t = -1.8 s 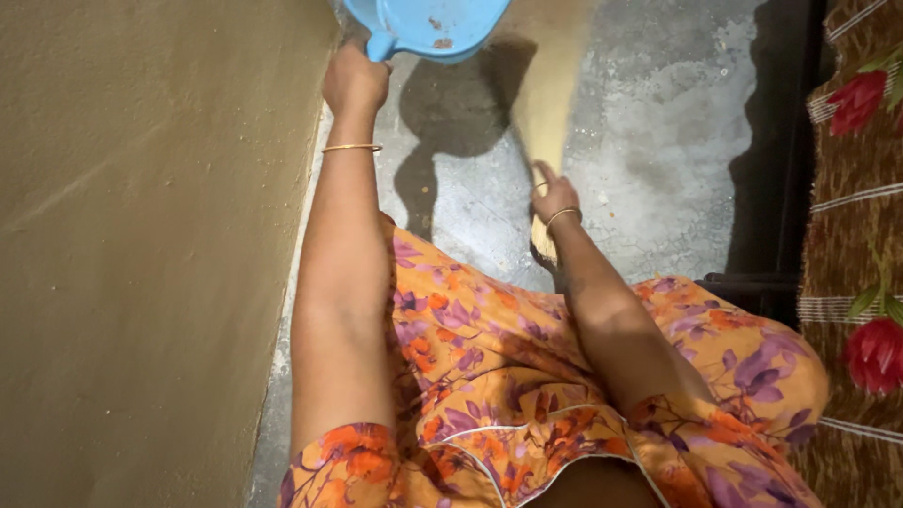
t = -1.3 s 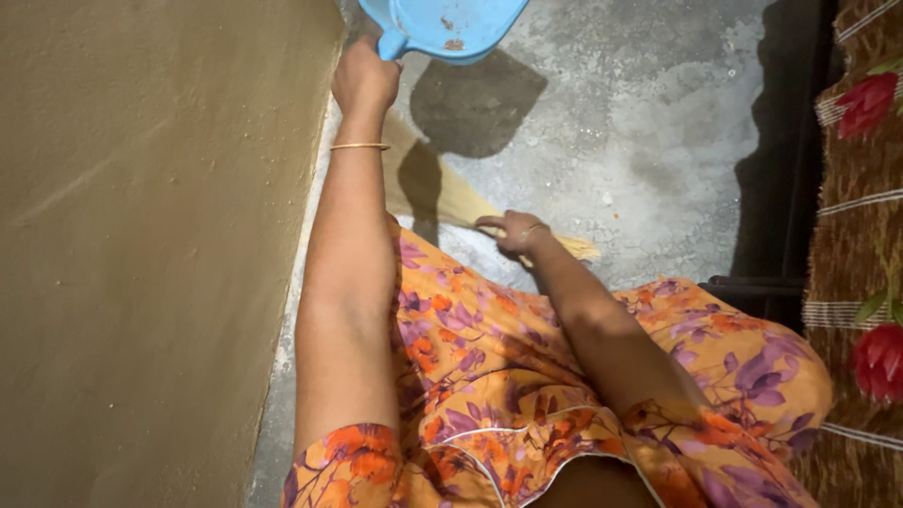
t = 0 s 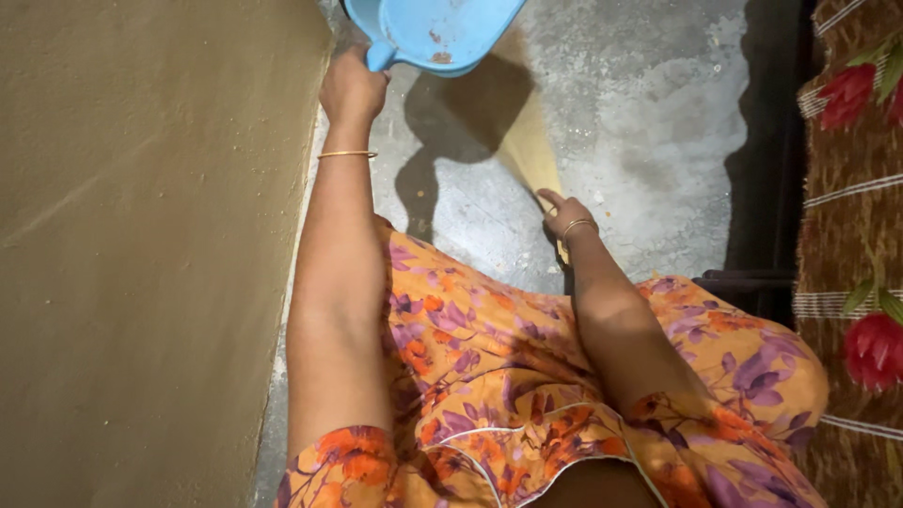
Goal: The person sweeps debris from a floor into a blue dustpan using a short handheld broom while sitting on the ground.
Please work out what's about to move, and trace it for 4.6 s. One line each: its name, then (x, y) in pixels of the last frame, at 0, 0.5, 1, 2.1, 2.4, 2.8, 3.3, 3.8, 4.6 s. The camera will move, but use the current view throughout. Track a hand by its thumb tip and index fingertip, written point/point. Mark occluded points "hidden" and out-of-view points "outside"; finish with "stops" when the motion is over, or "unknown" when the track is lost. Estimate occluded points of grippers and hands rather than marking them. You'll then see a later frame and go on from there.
blue plastic dustpan: (437, 24) (441, 25) (452, 27) (445, 23) (419, 17) (417, 23) (425, 22) (408, 23) (419, 30)
short straw hand broom: (523, 141) (667, 157) (588, 133) (596, 133) (644, 139) (668, 186) (585, 112) (603, 138) (451, 185)
right hand: (548, 219)/(539, 194) (605, 193)/(633, 178) (559, 197)/(576, 170) (569, 195)/(585, 170) (596, 196)/(617, 172) (611, 201)/(645, 193) (555, 182)/(571, 154) (560, 198)/(578, 174) (499, 238)/(473, 216)

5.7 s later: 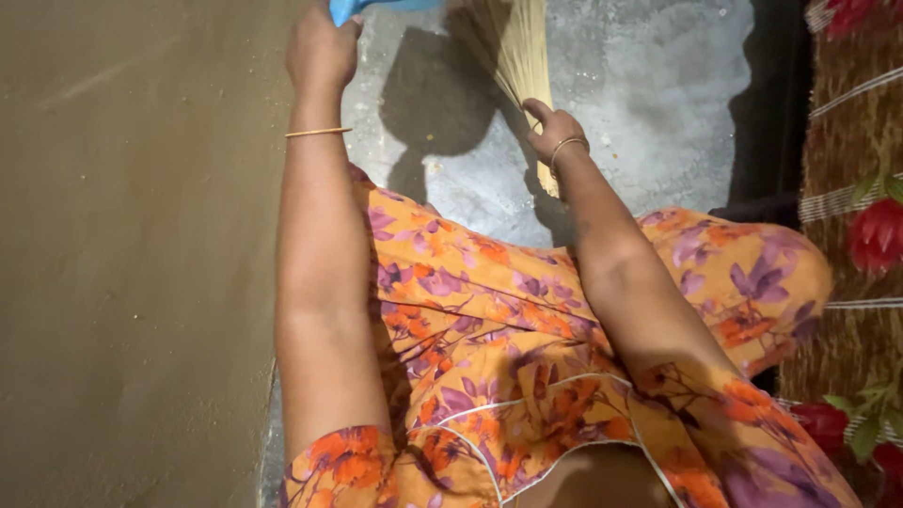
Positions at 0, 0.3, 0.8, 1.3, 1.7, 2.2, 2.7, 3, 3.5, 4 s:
blue plastic dustpan: (370, 4) outside outside outside outside outside outside outside outside outside
short straw hand broom: (522, 68) (469, 145) (550, 78) (507, 100) (479, 143) (519, 86) (475, 164) (533, 63) outside (615, 57)
right hand: (534, 134)/(526, 104) (528, 174)/(497, 164) (573, 146)/(563, 120) (546, 152)/(532, 130) (536, 182)/(514, 173) (573, 139)/(549, 121) (534, 181)/(508, 180) (571, 111)/(552, 92) (601, 68)/(594, 40) (609, 126)/(608, 103)

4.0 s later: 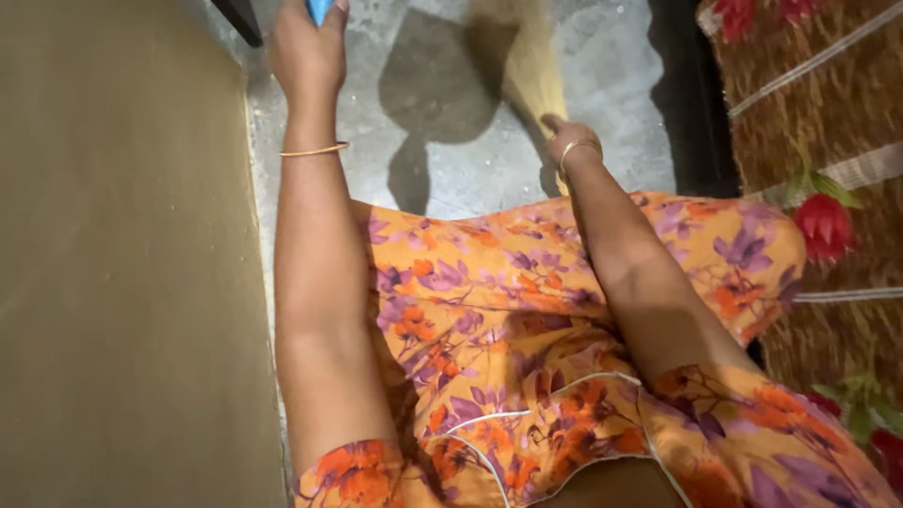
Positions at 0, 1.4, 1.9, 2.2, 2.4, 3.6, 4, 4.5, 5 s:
blue plastic dustpan: (319, 8) outside outside outside outside outside outside outside outside
short straw hand broom: (536, 82) (539, 35) (651, 105) (575, 22) (542, 7) (647, 7) (651, 56) (654, 58) (657, 60)
left hand: (340, 3)/(311, 3) outside outside outside outside outside outside outside outside
right hand: (549, 149)/(541, 125) (536, 93)/(544, 66) (617, 95)/(647, 92) (568, 74)/(581, 51) (550, 77)/(553, 49) (624, 42)/(651, 22) (598, 104)/(638, 114) (646, 85)/(669, 102) (658, 30)/(669, 45)

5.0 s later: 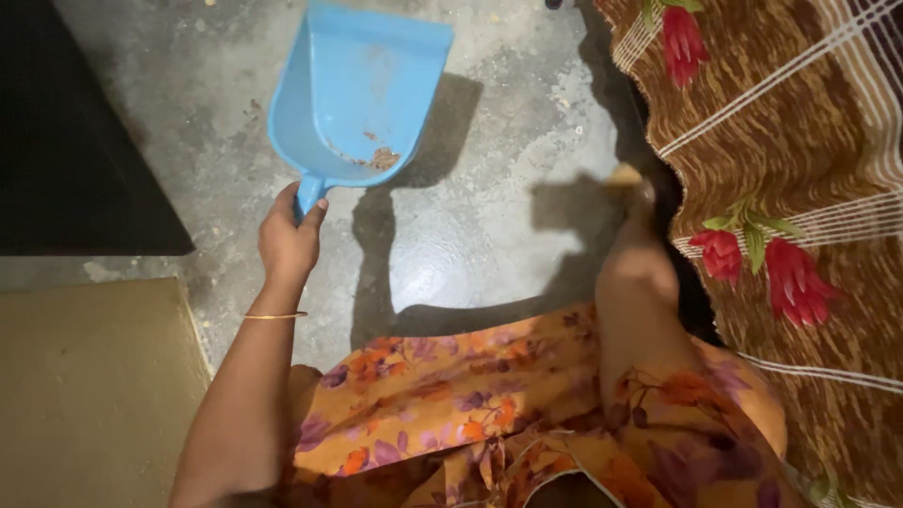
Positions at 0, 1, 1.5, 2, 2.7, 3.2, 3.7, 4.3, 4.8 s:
blue plastic dustpan: (361, 96) (310, 97) (313, 86) (299, 132) (235, 122) (235, 99) (243, 122) (199, 126) (210, 123)
short straw hand broom: (624, 176) (621, 183) (580, 95) (515, 155) (510, 165) (453, 138) (313, 260) (386, 181) (383, 243)
left hand: (324, 203)/(301, 184) (288, 209)/(262, 194) (290, 205)/(265, 187) (277, 224)/(246, 205) (238, 212)/(200, 196) (237, 174)/(203, 161) (230, 186)/(194, 170) (207, 188)/(168, 177) (215, 193)/(171, 176)
right hand: (619, 150)/(633, 155) (602, 148)/(622, 145) (563, 149)/(593, 133) (495, 257)/(519, 234) (477, 242)/(504, 246) (456, 223)/(477, 194) (374, 287)/(349, 275) (430, 249)/(415, 232) (460, 283)/(435, 271)

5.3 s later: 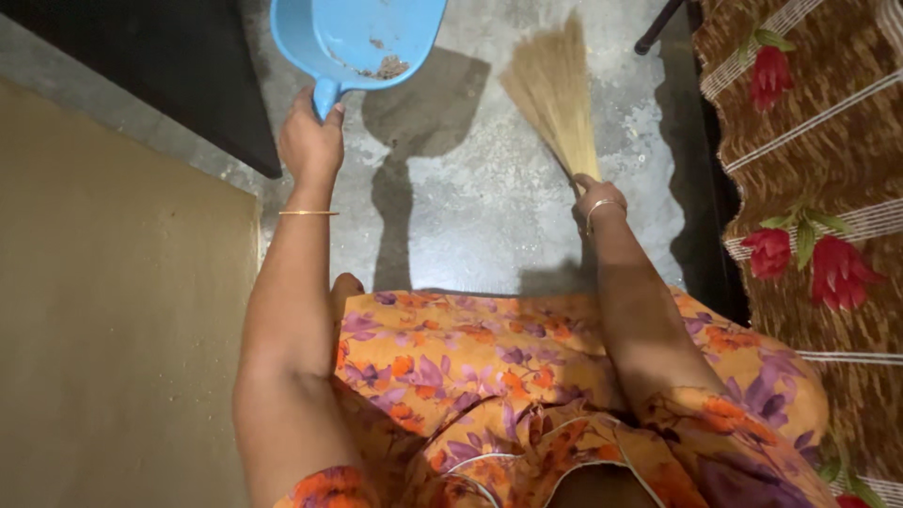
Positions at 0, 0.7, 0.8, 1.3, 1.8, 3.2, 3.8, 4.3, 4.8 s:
blue plastic dustpan: (358, 31) (422, 34) (415, 34) (422, 28) (381, 43) (380, 70) (379, 63) (390, 27) (376, 82)
short straw hand broom: (567, 130) (520, 193) (550, 170) (577, 193) (575, 132) (499, 170) (404, 211) (478, 152) (513, 161)
left hand: (341, 107)/(312, 85) (385, 95)/(363, 70) (381, 100)/(360, 76) (382, 99)/(362, 77) (341, 130)/(318, 106) (335, 126)/(311, 102) (349, 103)/(321, 85) (358, 86)/(334, 67) (331, 101)/(318, 103)
right hand: (580, 207)/(572, 178) (557, 264)/(540, 244) (571, 247)/(559, 224) (527, 228)/(548, 208) (536, 176)/(553, 154) (519, 240)/(510, 210) (462, 261)/(441, 241) (517, 219)/(504, 187) (536, 223)/(528, 196)

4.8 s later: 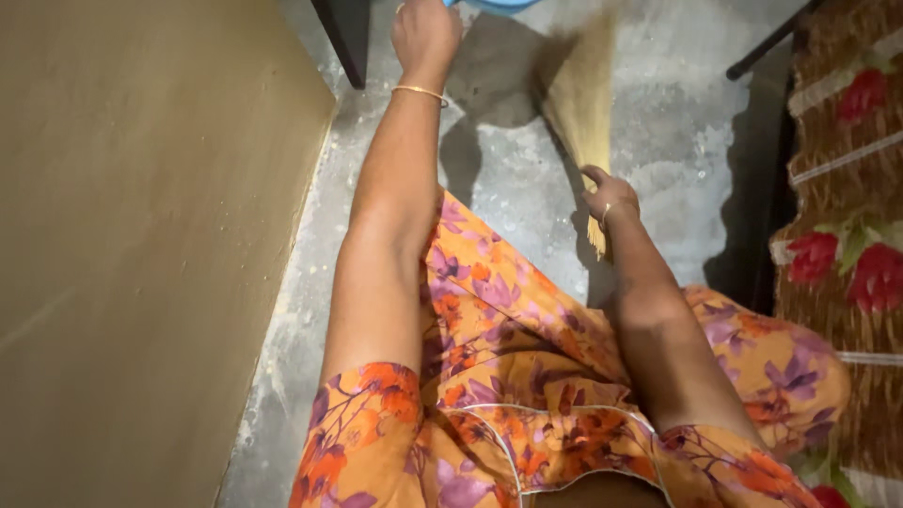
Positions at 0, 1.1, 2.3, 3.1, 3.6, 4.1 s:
blue plastic dustpan: (497, 4) outside hidden outside outside outside
short straw hand broom: (587, 130) (425, 108) (473, 178) (528, 41) (510, 64) (464, 125)
left hand: (451, 9)/(438, 7) outside outside outside outside outside
right hand: (589, 194)/(589, 169) (463, 159)/(450, 142) (503, 200)/(480, 192) (528, 99)/(527, 69) (536, 126)/(530, 104) (530, 158)/(520, 148)

